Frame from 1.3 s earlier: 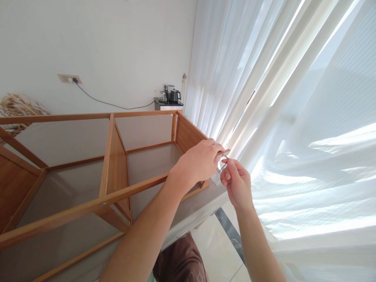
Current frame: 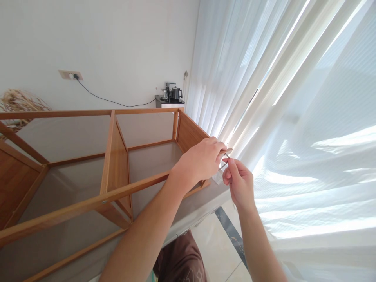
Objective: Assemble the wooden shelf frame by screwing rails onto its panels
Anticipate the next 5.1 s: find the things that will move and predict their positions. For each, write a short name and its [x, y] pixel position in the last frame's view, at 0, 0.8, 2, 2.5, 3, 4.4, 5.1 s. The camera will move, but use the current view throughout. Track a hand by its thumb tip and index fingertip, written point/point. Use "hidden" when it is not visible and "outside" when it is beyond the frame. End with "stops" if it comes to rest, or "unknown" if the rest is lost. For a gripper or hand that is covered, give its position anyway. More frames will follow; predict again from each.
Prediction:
left hand: [221, 154]/[228, 155] [221, 154]/[232, 155] [228, 153]/[224, 152] [231, 186]/[246, 179] [202, 238]/[213, 240] [199, 191]/[197, 190] [198, 191]/[196, 192]
right hand: [231, 160]/[223, 161] [232, 160]/[224, 161] [217, 160]/[216, 163] unknown

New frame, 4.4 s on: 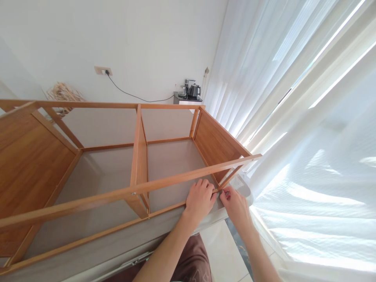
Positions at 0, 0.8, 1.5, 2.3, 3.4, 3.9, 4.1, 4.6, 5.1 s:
left hand: [215, 194]/[213, 192] [213, 193]/[211, 194] [212, 192]/[213, 191] [211, 194]/[214, 191] [213, 193]/[217, 182] [213, 194]/[217, 184] [215, 193]/[217, 183] stops

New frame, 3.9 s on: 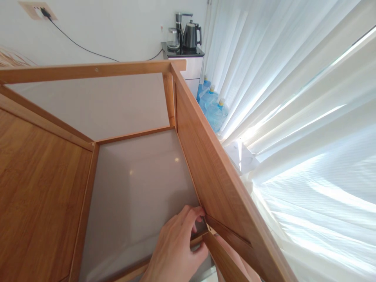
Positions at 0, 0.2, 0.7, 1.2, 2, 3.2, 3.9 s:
small metal hex key: hidden hidden hidden hidden [209, 267] [215, 250] [214, 247]
small metal screw: hidden hidden hidden [213, 241] [209, 254] hidden hidden
left hand: [197, 238]/[206, 218] [199, 238]/[206, 218] [203, 237]/[205, 215] [206, 239]/[204, 217] outside/[209, 271] [202, 262]/[207, 257] [202, 257]/[204, 256]

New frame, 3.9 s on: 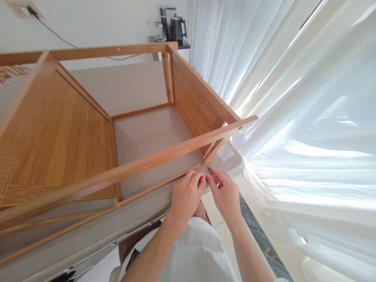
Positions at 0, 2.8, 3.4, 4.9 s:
left hand: [201, 177]/[203, 178] [198, 167]/[203, 153] [202, 164]/[202, 152] [203, 165]/[201, 152]

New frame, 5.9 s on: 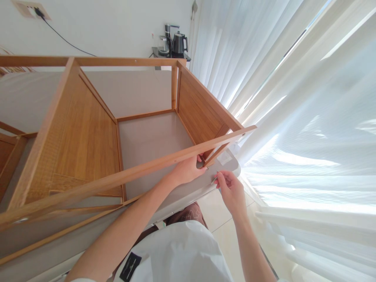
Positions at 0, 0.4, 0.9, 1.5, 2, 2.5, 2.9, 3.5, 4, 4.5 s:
small metal hex key: [214, 180] [208, 182] [209, 176] [210, 174] [209, 173] [210, 172] [206, 175] [208, 172] [211, 170] [216, 169]
left hand: [206, 169]/[203, 156] [206, 168]/[203, 156] [208, 182]/[201, 183] [203, 179]/[197, 186] [203, 179]/[196, 185] [202, 178]/[196, 186] [202, 177]/[198, 183] [207, 167]/[204, 155] stops
right hand: [219, 173]/[217, 175] [211, 172]/[213, 176] [212, 172]/[212, 176] [211, 176]/[211, 174] [210, 176]/[210, 173] [211, 179]/[211, 171] [211, 180]/[204, 176] [211, 180]/[204, 174] [215, 173]/[214, 169] [216, 172]/[221, 166]

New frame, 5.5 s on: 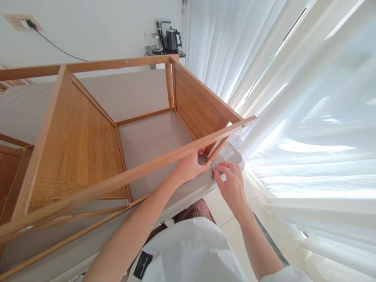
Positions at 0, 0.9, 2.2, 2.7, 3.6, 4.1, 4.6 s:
left hand: [210, 163]/[207, 152] [209, 174]/[204, 179] [208, 173]/[203, 180] [208, 172]/[205, 176] [208, 163]/[203, 155] stops
right hand: [217, 171]/[214, 171] [217, 169]/[215, 172] [215, 172]/[213, 167] [215, 174]/[209, 169] [218, 168]/[222, 161] [218, 169]/[221, 163] [217, 170]/[214, 168]

